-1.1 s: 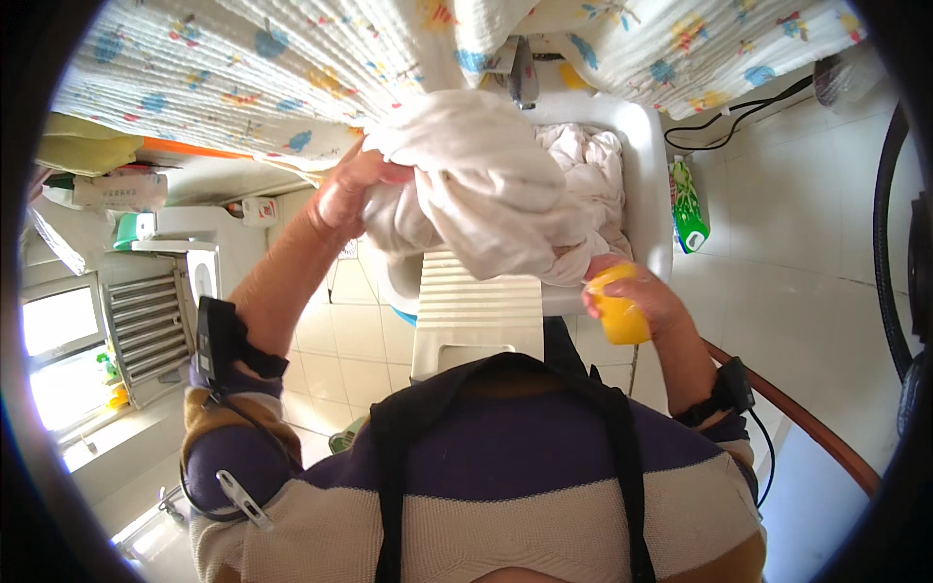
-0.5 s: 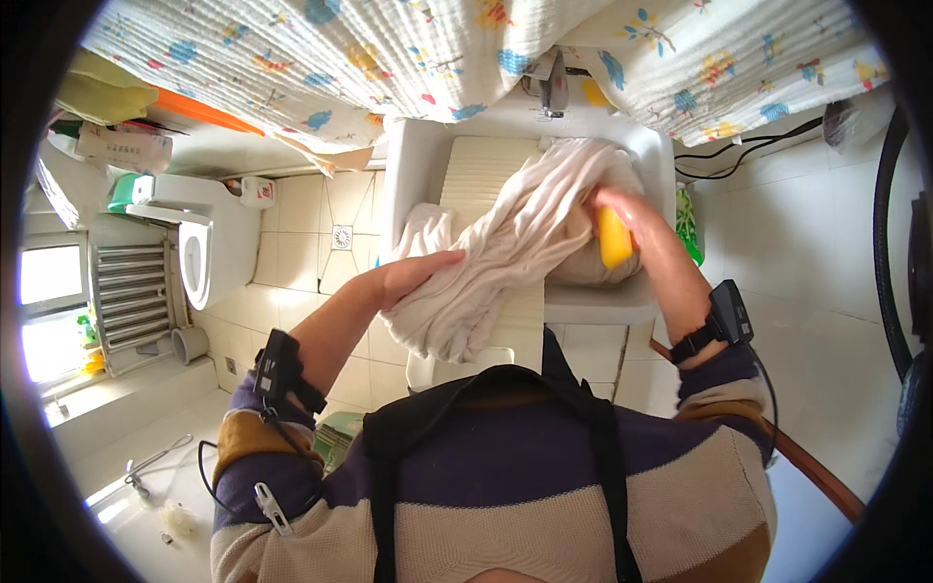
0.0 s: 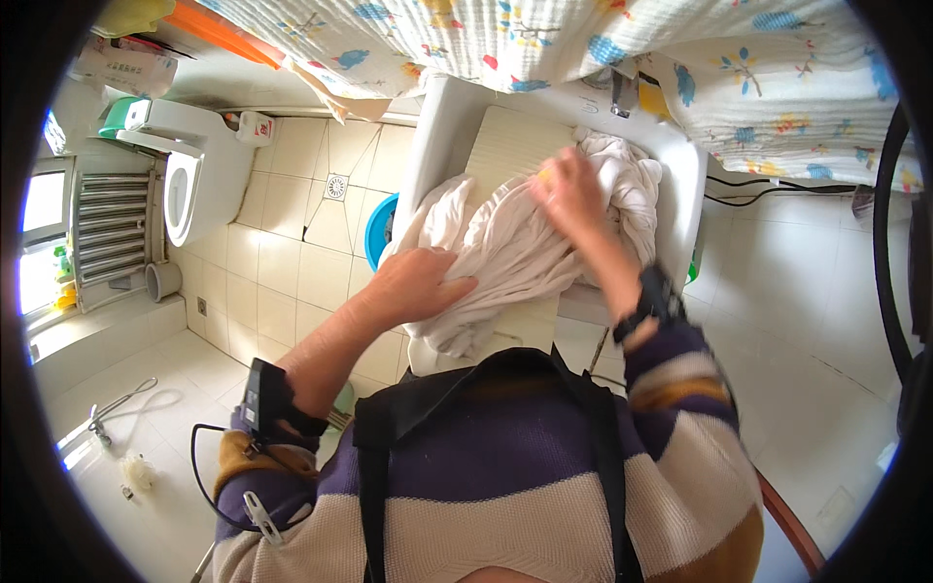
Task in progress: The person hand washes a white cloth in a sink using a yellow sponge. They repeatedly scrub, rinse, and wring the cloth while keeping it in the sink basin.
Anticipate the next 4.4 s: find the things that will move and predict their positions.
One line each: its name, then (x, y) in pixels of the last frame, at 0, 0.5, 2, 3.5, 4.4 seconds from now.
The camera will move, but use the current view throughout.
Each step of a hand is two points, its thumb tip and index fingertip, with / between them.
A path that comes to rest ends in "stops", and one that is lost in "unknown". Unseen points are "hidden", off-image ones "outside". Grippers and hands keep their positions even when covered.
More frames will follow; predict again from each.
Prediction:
white cloth: (518, 248) (521, 251) (528, 230) stops
yellow soap bar: (548, 176) (561, 210) (458, 215) (524, 203) (605, 138)
left hand: (475, 284)/(453, 273) (440, 232)/(435, 238) (433, 193)/(453, 204) (458, 266)/(454, 210) (447, 248)/(452, 207)
right hand: (526, 189)/(539, 166) (469, 238)/(464, 208) (475, 197)/(464, 180) (517, 197)/(536, 172) (600, 144)/(606, 130)

